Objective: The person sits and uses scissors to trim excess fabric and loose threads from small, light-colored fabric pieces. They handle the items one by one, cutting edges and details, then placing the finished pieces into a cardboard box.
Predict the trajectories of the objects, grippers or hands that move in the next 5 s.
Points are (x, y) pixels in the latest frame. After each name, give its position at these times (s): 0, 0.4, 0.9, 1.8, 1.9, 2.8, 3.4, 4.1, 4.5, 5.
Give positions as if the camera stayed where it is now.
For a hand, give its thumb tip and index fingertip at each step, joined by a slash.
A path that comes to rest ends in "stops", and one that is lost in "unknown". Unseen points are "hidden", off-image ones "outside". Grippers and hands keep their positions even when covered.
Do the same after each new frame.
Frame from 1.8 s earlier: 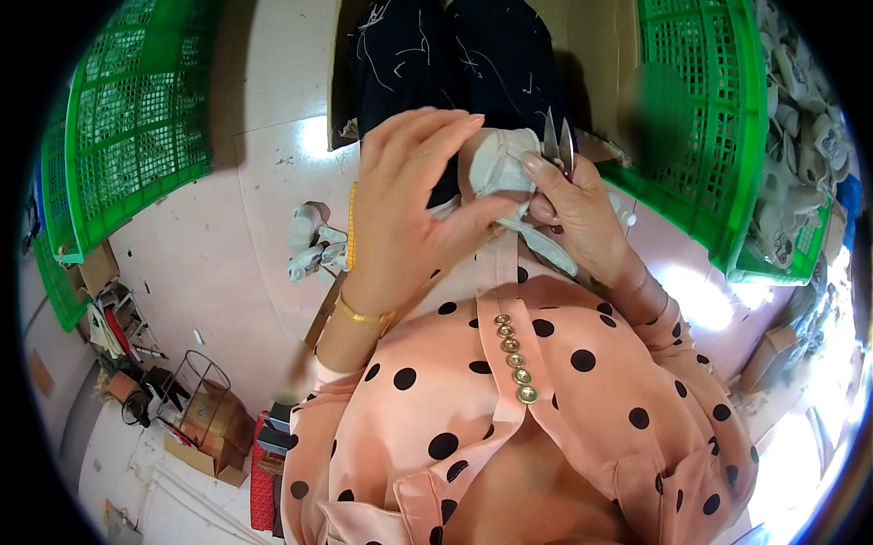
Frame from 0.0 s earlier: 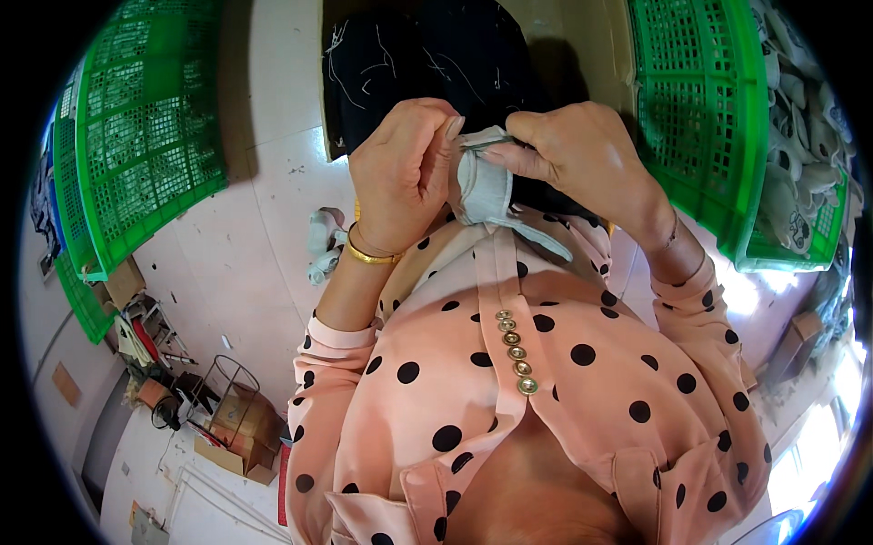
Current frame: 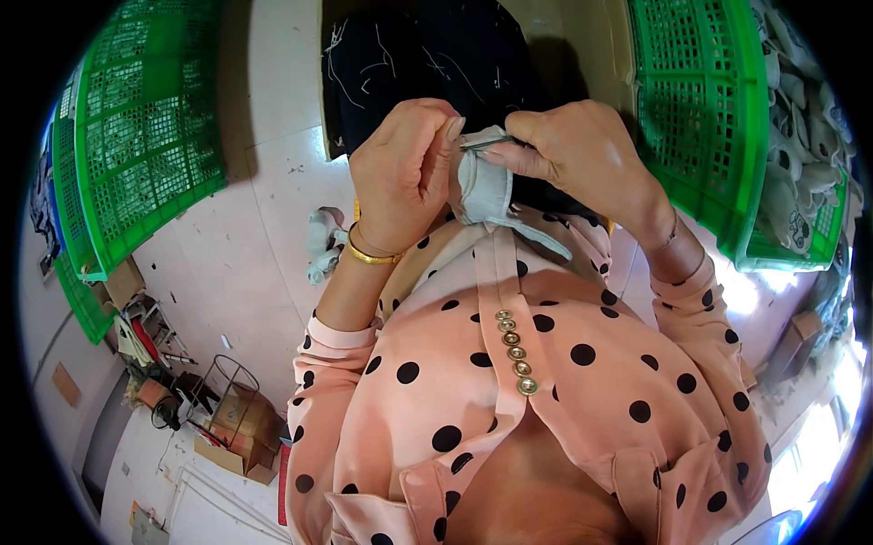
light grey fabric shoe upper with strap: (486, 184) (484, 169) (519, 171) (512, 166) (509, 166) (510, 169) (508, 169) (510, 167) (501, 169) (499, 171)
metal thread snips: (502, 140) (519, 112) (552, 114) (552, 112) (551, 112) (538, 111) (532, 106) (527, 108) (536, 111) (534, 112)
left hand: (452, 122)/(447, 123) (481, 182)/(453, 118) (497, 186)/(503, 132) (466, 143)/(470, 133) (476, 153)/(472, 137) (485, 153)/(482, 145) (479, 154)/(479, 139) (485, 138)/(478, 139) (465, 181)/(469, 156) (432, 108)/(445, 110)
right hand: (490, 162)/(537, 149) (509, 122)/(521, 137) (524, 148)/(525, 115) (515, 143)/(532, 119) (516, 145)/(531, 120) (516, 139)/(519, 117) (507, 138)/(517, 116) (504, 138)/(519, 117) (513, 131)/(528, 119) (512, 135)/(526, 120)

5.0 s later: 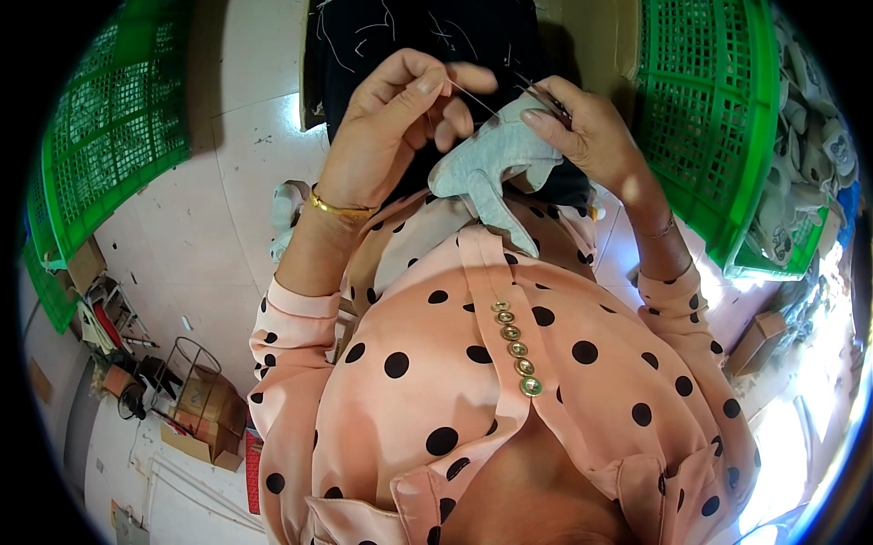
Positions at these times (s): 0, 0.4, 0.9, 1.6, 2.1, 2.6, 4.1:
light grey fabric shoe upper with strap: (499, 155) (504, 151) (499, 161) (507, 178) (509, 170) (500, 191) (490, 194)
metal thread snips: (546, 98) (549, 98) (537, 105) (531, 129) (560, 132) (523, 136) (544, 83)
left hand: (445, 79)/(458, 84) (484, 130)/(492, 113) (467, 93)/(469, 105) (503, 122)/(484, 150) (491, 106)/(475, 141) (495, 112)/(476, 148) (482, 171)/(483, 160)
right hand: (521, 119)/(533, 104) (529, 119)/(541, 103) (522, 122)/(540, 108) (517, 143)/(527, 124) (541, 145)/(578, 143) (521, 150)/(558, 135) (503, 102)/(499, 115)

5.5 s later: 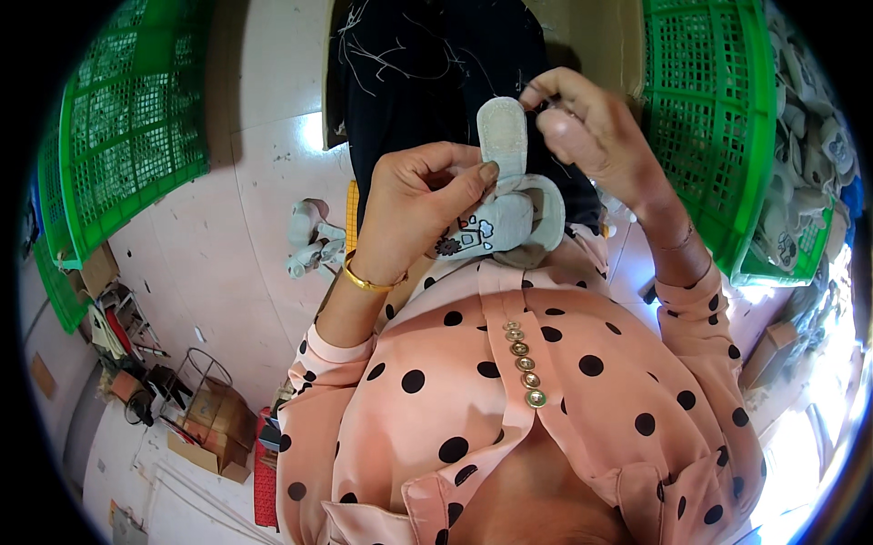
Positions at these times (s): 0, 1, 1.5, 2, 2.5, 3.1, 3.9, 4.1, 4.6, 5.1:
light grey fabric shoe upper with strap: (502, 204) (484, 111) (522, 204) (501, 213) (502, 214) (510, 213) (509, 204) (511, 205) (506, 204) (496, 203)
metal thread snips: (548, 104) (543, 131) (589, 92) (556, 140) (548, 144) (550, 146) (541, 127) (536, 124) (538, 123) (540, 142)
left hand: (491, 171)/(495, 163) (502, 164)/(497, 130) (517, 167)/(509, 143) (486, 154)/(489, 150) (486, 160)/(490, 154) (488, 169)/(495, 161) (496, 175)/(478, 140) (494, 174)/(504, 149) (498, 150)/(493, 148) (480, 143)/(481, 167)
right hand: (531, 115)/(535, 121) (505, 146)/(550, 128) (539, 119)/(553, 114) (542, 160)/(602, 149) (541, 163)/(599, 157) (539, 160)/(597, 158) (510, 140)/(518, 158) (507, 136)/(519, 155) (507, 135)/(521, 141) (534, 161)/(575, 146)

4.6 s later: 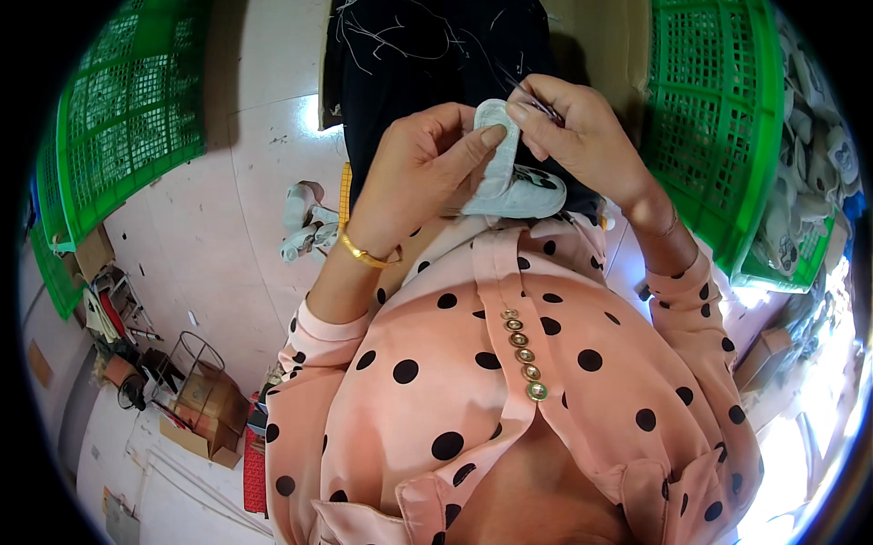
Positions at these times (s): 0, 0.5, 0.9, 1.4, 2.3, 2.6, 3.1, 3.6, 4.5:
light grey fabric shoe upper with strap: (502, 185) (492, 184) (495, 185) (496, 186) (499, 187) (501, 187) (496, 185) (491, 166) (501, 116)
metal thread snips: (539, 104) (540, 123) (540, 124) (551, 88) (530, 138) (553, 99) (562, 78) (508, 78) (586, 80)
left hand: (495, 128)/(491, 127) (477, 120)/(477, 146) (479, 122)/(479, 151) (473, 126)/(476, 153) (476, 131)/(479, 155) (477, 131)/(482, 155) (472, 131)/(478, 157) (478, 167)/(478, 149) (465, 145)/(470, 121)
right hand: (506, 114)/(521, 122) (533, 142)/(577, 129) (532, 140)/(572, 132) (535, 112)/(559, 107) (531, 157)/(575, 150) (525, 133)/(558, 112) (538, 98)/(550, 85) (485, 96)/(491, 115) (573, 95)/(574, 106)

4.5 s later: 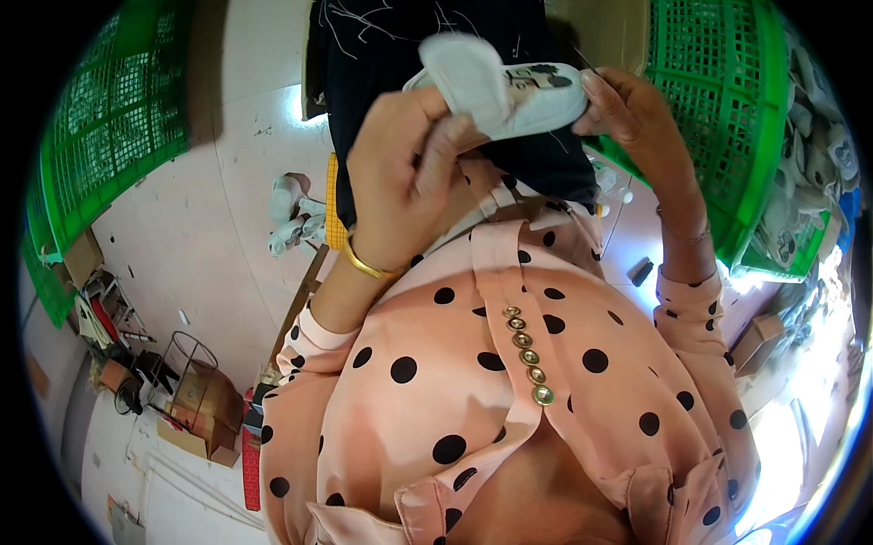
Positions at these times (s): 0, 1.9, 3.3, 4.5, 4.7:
light grey fabric shoe upper with strap: (496, 101) (495, 149) (472, 222) (482, 210) (484, 207)
metal thread snips: (587, 65) (598, 153) (497, 160) (526, 69) (509, 138)
left hand: (459, 132)/(464, 107) (453, 184)/(459, 159) (443, 180)/(462, 167) (440, 169)/(455, 165) (440, 162)/(453, 160)
right hand: (573, 80)/(572, 92) (558, 164)/(549, 108) (489, 181)/(543, 167) (510, 97)/(520, 80) (487, 152)/(492, 136)

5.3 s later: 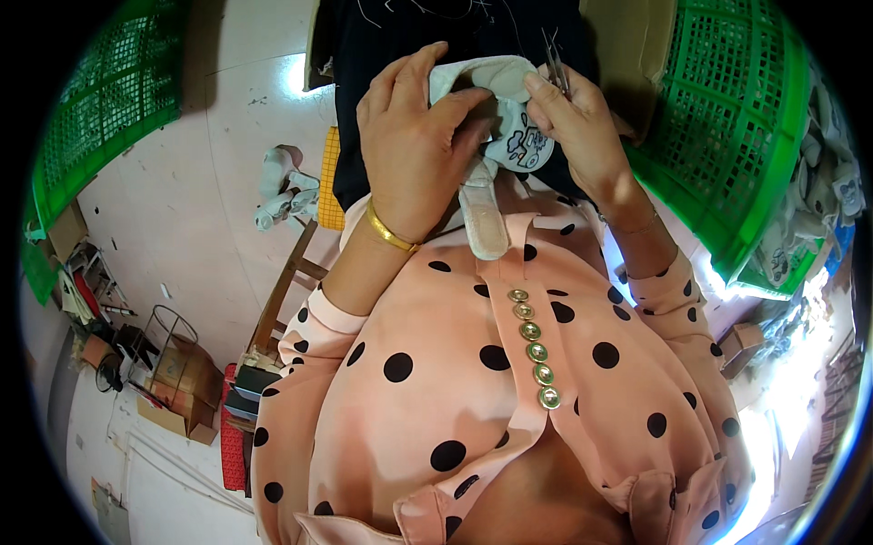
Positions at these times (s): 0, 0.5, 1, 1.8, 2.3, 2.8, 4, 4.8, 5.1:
light grey fabric shoe upper with strap: (499, 123) (508, 112) (513, 116) (517, 114) (521, 113) (518, 113) (515, 114) (501, 87) (509, 88)
metal thread snips: (558, 72) (559, 56) (556, 92) (544, 83) (540, 78) (539, 82) (535, 80) (557, 61) (554, 93)
left hand: (474, 119)/(483, 91) (493, 101)/(497, 82) (497, 96)/(506, 79) (504, 90)/(506, 78) (506, 89)/(508, 77) (498, 90)/(503, 76) (496, 98)/(499, 83) (454, 118)/(468, 93) (497, 119)/(493, 114)
right hand: (527, 76)/(528, 98) (533, 64)/(536, 83) (553, 109)/(603, 106) (552, 99)/(593, 90) (566, 93)/(581, 96) (558, 90)/(590, 85) (559, 96)/(583, 82) (525, 69)/(540, 73) (530, 90)/(530, 85)

